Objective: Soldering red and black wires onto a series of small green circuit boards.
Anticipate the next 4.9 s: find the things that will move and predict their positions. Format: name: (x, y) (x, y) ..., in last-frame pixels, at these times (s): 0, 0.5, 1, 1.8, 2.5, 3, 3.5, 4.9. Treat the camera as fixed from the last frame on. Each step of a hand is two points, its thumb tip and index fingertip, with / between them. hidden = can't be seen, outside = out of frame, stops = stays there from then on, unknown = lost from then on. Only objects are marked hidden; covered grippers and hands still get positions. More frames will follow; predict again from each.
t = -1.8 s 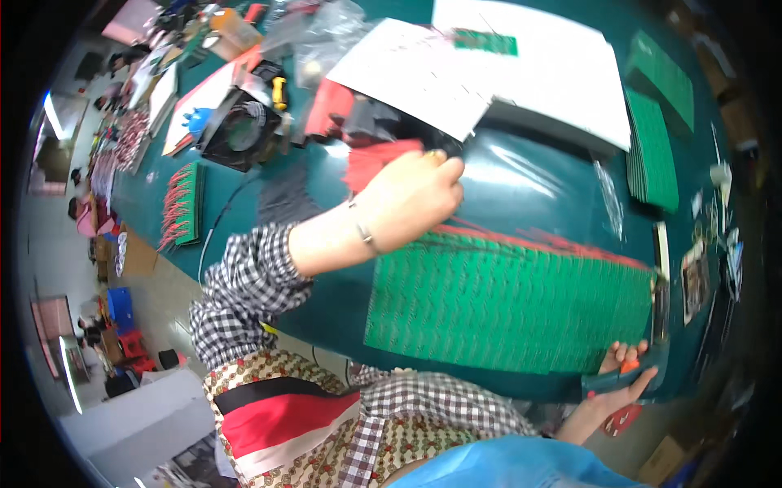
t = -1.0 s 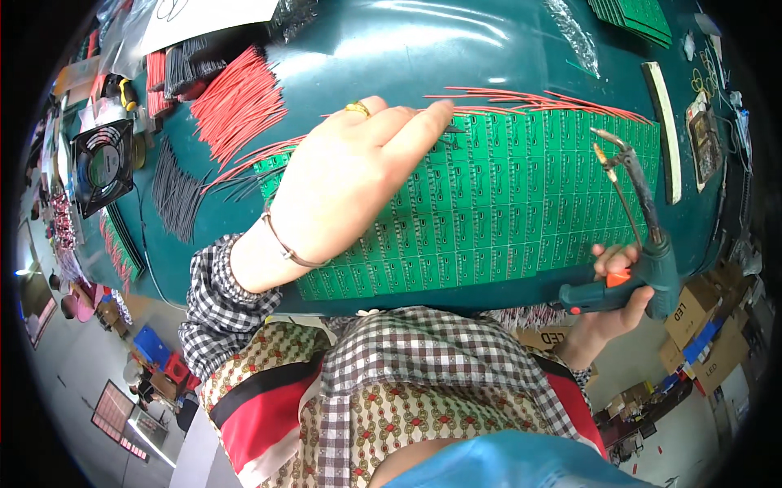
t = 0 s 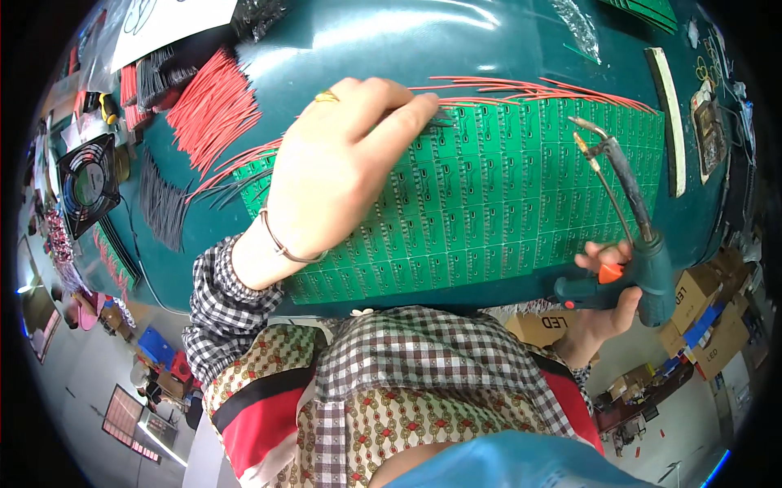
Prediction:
dark green soldering gun with orange trigger: (649, 254) (627, 252) (600, 259) (598, 256) (602, 257) (595, 255) (605, 255) (603, 256)
small bunch of black wires: (437, 121) (439, 132) (448, 134) (454, 137) (454, 138) hidden hidden hidden
left hand: (390, 137)/(430, 105) (426, 149)/(468, 124) (444, 149)/(476, 127) stops
right hand: (639, 299)/(621, 241) (613, 291)/(601, 239) (577, 296)/(571, 242) (571, 294)/(570, 243) (575, 296)/(576, 242) (569, 294)/(571, 243) (582, 295)/(578, 243) (577, 293)/(572, 251)

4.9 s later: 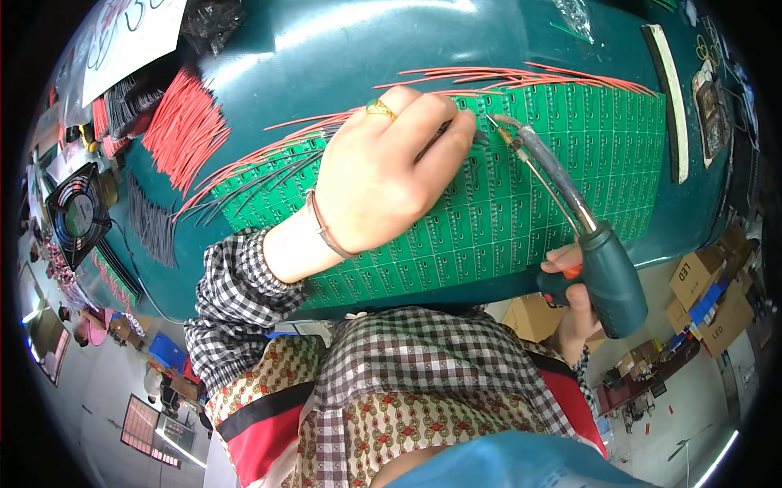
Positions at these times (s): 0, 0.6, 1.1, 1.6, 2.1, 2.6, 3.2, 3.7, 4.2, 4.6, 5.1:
dark green soldering gun with orange trigger: (602, 249) (601, 247) (606, 247) (650, 248) (622, 246) (612, 250) (606, 247) (609, 248) (618, 248) (638, 246) (644, 249)
right hand: (574, 289)/(570, 242) (569, 287)/(566, 245) (574, 289)/(579, 232) (632, 284)/(621, 225) (595, 294)/(585, 236) (587, 290)/(582, 236) (580, 287)/(574, 243) (580, 287)/(585, 231) (584, 290)/(587, 231) (617, 292)/(608, 231) (629, 286)/(620, 223)

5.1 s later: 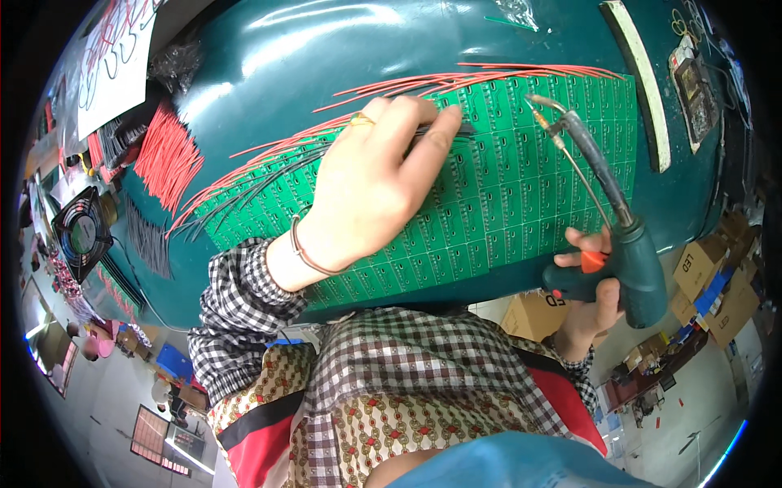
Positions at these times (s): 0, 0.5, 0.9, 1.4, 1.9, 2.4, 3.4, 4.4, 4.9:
dark green soldering gun with orange trigger: (632, 244) (621, 246) (627, 246) (637, 234) (643, 231) (627, 240) (644, 245) (600, 248) (598, 247)
small bunch of black wires: (423, 131) (436, 125) (425, 136) (470, 225) (468, 110) (459, 243) (420, 125) (434, 131) (435, 131)
left hand: (424, 151)/(448, 114) (396, 135)/(421, 105) (386, 148)/(415, 117) (433, 212)/(469, 193) (447, 107)/(475, 94) (424, 256)/(457, 232) (419, 134)/(452, 115) (434, 141)/(454, 121) (425, 143)/(457, 120)
right hand: (616, 283)/(606, 218) (599, 292)/(588, 234) (604, 289)/(593, 236) (621, 274)/(608, 214) (642, 268)/(614, 211) (627, 276)/(598, 221) (628, 289)/(611, 218) (568, 291)/(568, 247) (564, 290)/(568, 243)

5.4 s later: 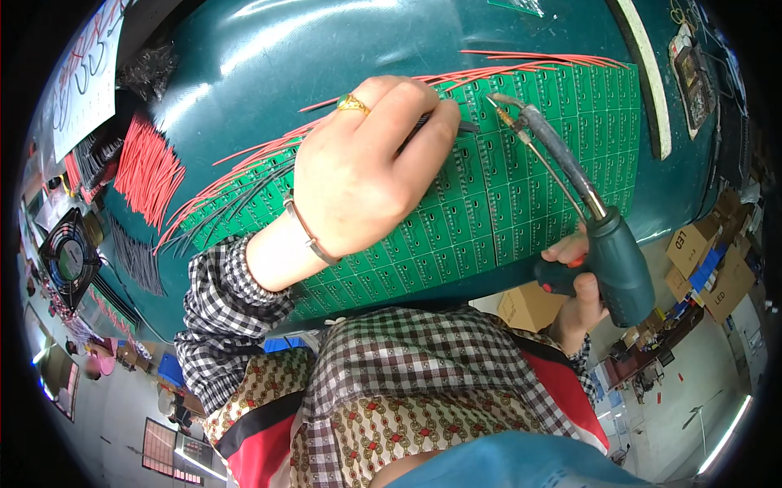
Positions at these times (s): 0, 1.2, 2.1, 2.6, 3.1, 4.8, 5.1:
dark green soldering gun with orange trigger: (610, 235) (625, 231) (603, 232) (603, 233) (628, 228) (603, 230) (611, 231)
small bunch of black wires: (424, 121) (468, 112) (466, 115) (462, 116) (428, 112) hidden (443, 112)
left hand: (411, 130)/(449, 106) (421, 129)/(463, 98) (430, 128)/(453, 100) (430, 129)/(449, 101) (417, 120)/(455, 99) unknown
right hand: (582, 281)/(581, 218) (603, 278)/(588, 221) (572, 277)/(566, 234) (571, 278)/(574, 218) (609, 277)/(593, 218) (573, 274)/(571, 229) (580, 277)/(585, 217)

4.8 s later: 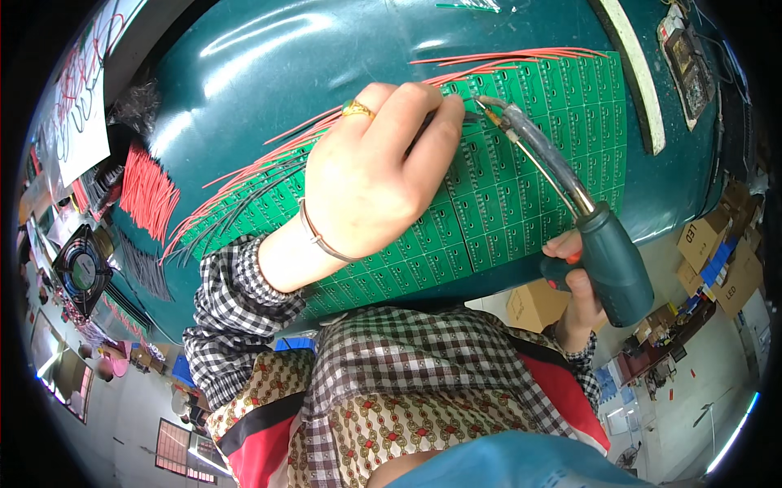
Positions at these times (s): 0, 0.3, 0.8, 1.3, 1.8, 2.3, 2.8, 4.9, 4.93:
dark green soldering gun with orange trigger: (602, 231) (611, 231) (610, 231) (639, 231) (654, 223) (616, 235) (608, 229) (619, 229) (618, 229)
right hand: (570, 277)/(570, 230) (577, 280)/(584, 217) (576, 279)/(584, 214) (621, 283)/(605, 213) (638, 266)/(624, 195) (587, 282)/(587, 212) (575, 276)/(569, 233) (589, 274)/(587, 218) (587, 275)/(585, 220)

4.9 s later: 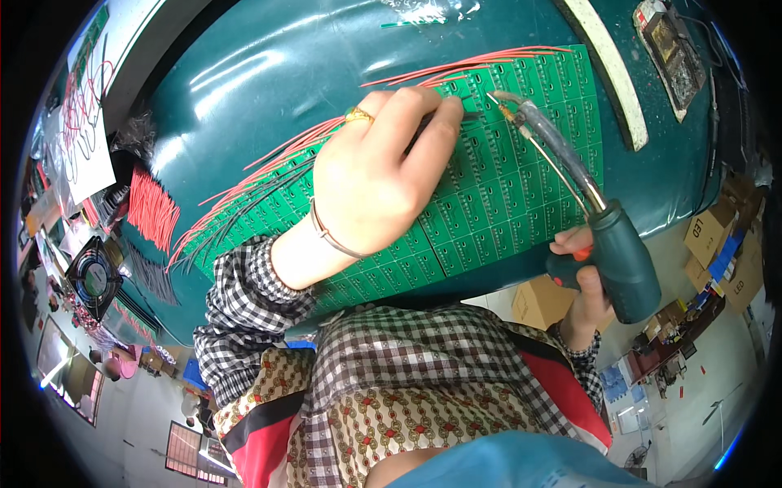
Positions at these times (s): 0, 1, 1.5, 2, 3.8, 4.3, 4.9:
dark green soldering gun with orange trigger: (613, 228) (611, 226) (624, 223) (640, 225) (613, 223) (614, 223) (622, 225)
small bunch of black wires: (428, 118) (427, 121) (423, 120) (439, 108) (444, 111) hidden hidden
left hand: (423, 128)/(454, 106) (420, 127)/(450, 107) (423, 138)/(445, 102) (427, 117)/(461, 93) (439, 118)/(468, 97) unknown
right hand: (581, 275)/(581, 219) (577, 274)/(577, 216) (599, 268)/(591, 207) (615, 268)/(612, 208) (584, 266)/(587, 209) (585, 266)/(588, 209) (595, 269)/(594, 209)

